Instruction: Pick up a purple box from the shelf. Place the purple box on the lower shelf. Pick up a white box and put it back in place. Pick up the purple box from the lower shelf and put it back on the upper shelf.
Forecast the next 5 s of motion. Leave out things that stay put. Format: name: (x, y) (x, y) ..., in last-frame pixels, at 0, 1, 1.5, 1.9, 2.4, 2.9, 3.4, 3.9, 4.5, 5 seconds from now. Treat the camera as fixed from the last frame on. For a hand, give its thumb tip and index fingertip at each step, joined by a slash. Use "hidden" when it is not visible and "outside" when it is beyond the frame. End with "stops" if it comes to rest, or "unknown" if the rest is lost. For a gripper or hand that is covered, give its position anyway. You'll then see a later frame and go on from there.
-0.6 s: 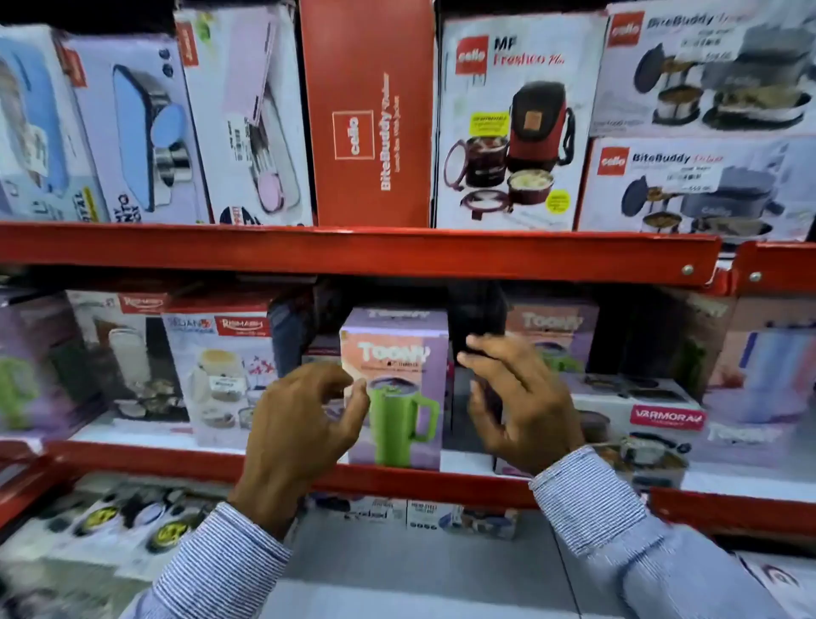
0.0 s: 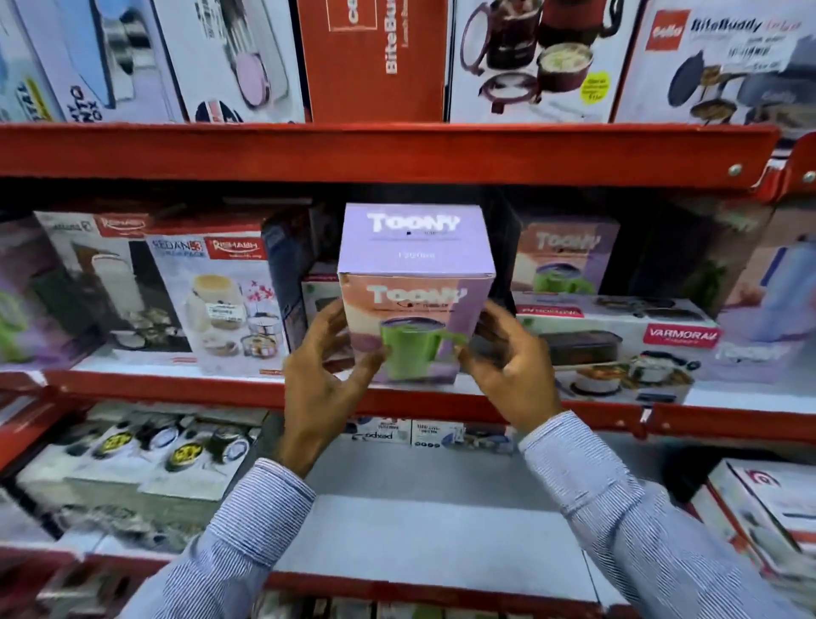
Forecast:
purple Toony tumbler box: (414, 300) (460, 509) (461, 509) (461, 509) (461, 509) (461, 509) (461, 509) (500, 475) (591, 308) (569, 320)
white Varmora lunch box carton: (616, 348) (616, 348) (616, 348) (608, 331) (387, 333) (374, 335) stops
left hand: (385, 349)/(357, 307) (428, 542)/(420, 499) (499, 386)/(482, 351) (530, 369)/(501, 315) (331, 362)/(289, 318) (316, 377)/(278, 337) (424, 541)/(400, 488) (475, 517)/(447, 452) (580, 333)/(550, 286) (566, 324)/(542, 309)
right hand: (451, 346)/(467, 298) (503, 546)/(496, 503) (647, 401)/(689, 370) (658, 364)/(692, 335) (451, 369)/(477, 330) (451, 382)/(469, 335) (513, 538)/(514, 495) (536, 524)/(540, 492) (667, 342)/(663, 305) (623, 331)/(627, 308)

